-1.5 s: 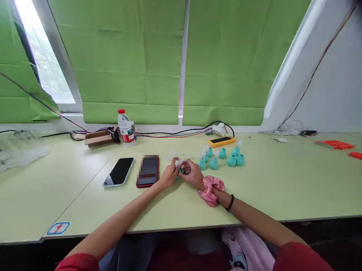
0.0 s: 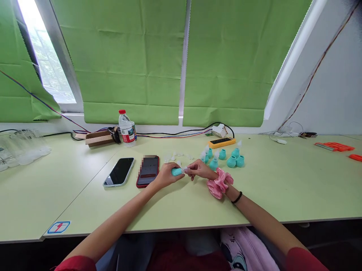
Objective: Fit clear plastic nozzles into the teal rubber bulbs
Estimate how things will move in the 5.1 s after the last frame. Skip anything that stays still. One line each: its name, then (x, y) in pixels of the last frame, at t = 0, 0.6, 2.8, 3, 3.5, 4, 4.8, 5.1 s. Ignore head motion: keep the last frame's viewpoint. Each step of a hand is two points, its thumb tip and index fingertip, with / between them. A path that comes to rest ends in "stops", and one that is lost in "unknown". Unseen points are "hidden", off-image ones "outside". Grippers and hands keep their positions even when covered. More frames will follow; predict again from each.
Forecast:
teal rubber bulb: (176, 172) (183, 178) (182, 175) (177, 171) (172, 165) (175, 168) (176, 171) (177, 171)
clear plastic nozzle: (185, 171) (188, 176) (187, 172) (182, 167) (178, 161) (181, 166) stops
left hand: (183, 174)/(182, 171) (186, 180)/(182, 178) (186, 175)/(183, 173) (183, 170)/(180, 171) (178, 164)/(177, 162) (184, 168)/(181, 168) stops
right hand: (187, 173)/(186, 176) (188, 176)/(195, 180) (185, 162)/(184, 172) (186, 161)/(180, 162) (179, 171)/(177, 166) (189, 161)/(188, 161) (187, 163)/(188, 165) (186, 161)/(189, 166)

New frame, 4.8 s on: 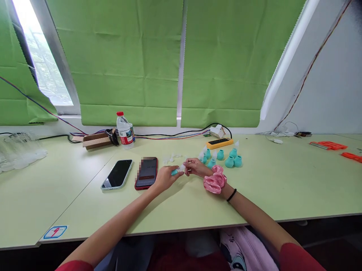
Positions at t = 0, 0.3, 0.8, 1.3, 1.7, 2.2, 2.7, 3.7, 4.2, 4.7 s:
teal rubber bulb: (175, 172) (175, 172) (176, 171) (220, 177) (221, 164) stops
teal rubber bulb: (229, 163) (229, 163) (229, 163) (229, 163) (229, 163) (229, 163) (229, 172) (183, 172) (180, 161) (182, 162)
clear plastic nozzle: (181, 169) (181, 168) (182, 165) (222, 166) (224, 155) stops
left hand: (183, 172)/(181, 169) (182, 172)/(179, 167) (184, 170)/(181, 165) (186, 176)/(188, 172) (186, 179)/(189, 176) (187, 180)/(189, 177) (185, 183)/(185, 176) (169, 162)/(173, 154) (167, 161)/(170, 159) (173, 165)/(177, 163)
right hand: (185, 164)/(186, 166) (185, 162)/(188, 167) (184, 158)/(187, 164) (217, 159)/(223, 164) (223, 148)/(225, 152) (230, 159)/(230, 155) (228, 169)/(233, 167) (183, 172)/(181, 164) (179, 164)/(180, 155) (186, 166)/(184, 158)

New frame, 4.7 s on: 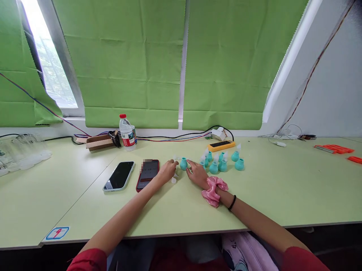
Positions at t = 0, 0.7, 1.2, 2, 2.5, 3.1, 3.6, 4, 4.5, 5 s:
clear plastic nozzle: hidden hidden (189, 196) hidden hidden hidden (187, 181) stops
left hand: (174, 168)/(179, 165) (177, 170)/(179, 166) (182, 178)/(187, 178) (185, 185)/(190, 180) (185, 180)/(182, 178) (180, 183)/(185, 184) (182, 183)/(186, 180) stops
right hand: (187, 168)/(186, 160) (192, 175)/(187, 174) (193, 175)/(188, 174) (189, 171)/(188, 168) (187, 173)/(187, 171) (186, 175)/(186, 172) (187, 177)/(186, 173) (187, 176)/(186, 175) (189, 175)/(186, 176) (189, 173)/(186, 171)

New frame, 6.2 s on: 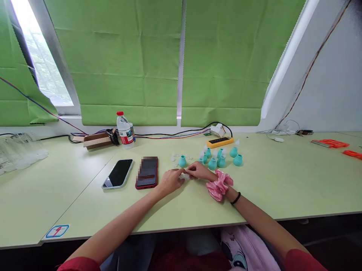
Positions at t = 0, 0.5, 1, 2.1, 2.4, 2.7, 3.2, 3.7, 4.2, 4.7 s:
right hand: (185, 172)/(187, 177) (185, 173)/(185, 176) (185, 174)/(185, 177) (185, 174)/(187, 178) (185, 173)/(186, 177) (185, 173)/(187, 177) (185, 173)/(187, 177) (185, 174)/(186, 177) (184, 173)/(180, 171) (185, 176)/(182, 169)

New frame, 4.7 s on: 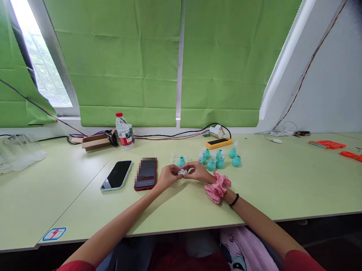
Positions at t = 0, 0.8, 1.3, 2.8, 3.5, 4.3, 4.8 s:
teal rubber bulb: (181, 162) (181, 162) (181, 162) (173, 168) (176, 172) (179, 177) (161, 160)
clear plastic nozzle: (183, 172) (183, 169) (181, 169) (184, 167) (184, 172) (187, 176) (170, 157)
left hand: (183, 176)/(181, 172) (182, 170)/(181, 169) (177, 172)/(177, 175) (180, 171)/(180, 166) (183, 176)/(182, 170) (186, 181)/(187, 174) (170, 158)/(169, 157)
right hand: (184, 177)/(181, 171) (183, 172)/(182, 167) (182, 171)/(180, 166) (185, 170)/(182, 167) (186, 172)/(186, 178) (185, 173)/(191, 181) (174, 180)/(171, 171)

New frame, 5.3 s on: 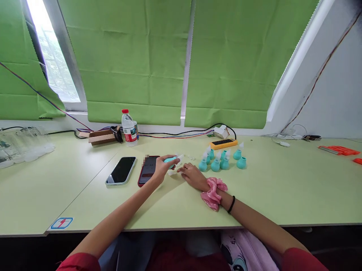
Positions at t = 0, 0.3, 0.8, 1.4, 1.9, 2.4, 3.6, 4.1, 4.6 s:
teal rubber bulb: (170, 161) (172, 163) (174, 167) (174, 164) (177, 168) (178, 170) (243, 167) (239, 169) (239, 169)
clear plastic nozzle: (179, 157) (182, 160) (184, 166) (184, 164) (186, 166) (186, 167) (245, 157) (244, 158) (243, 159)
clear plastic nozzle cap: (176, 174) (189, 158) (189, 164) (189, 163) (190, 165) (190, 166) hidden hidden hidden
left hand: (179, 160)/(178, 158) (181, 163)/(181, 161) (183, 166)/(183, 165) (184, 167)/(182, 164) (185, 170)/(184, 165) (185, 172)/(185, 166) (174, 175)/(178, 172) (174, 169)/(179, 168) (182, 170)/(183, 161)
right hand: (183, 174)/(177, 172) (189, 162)/(188, 155) (194, 165)/(186, 162) (192, 161)/(186, 162) (192, 162)/(187, 164) (191, 163)/(187, 165) (244, 152)/(246, 158) (232, 150)/(232, 142) (183, 169)/(181, 162)

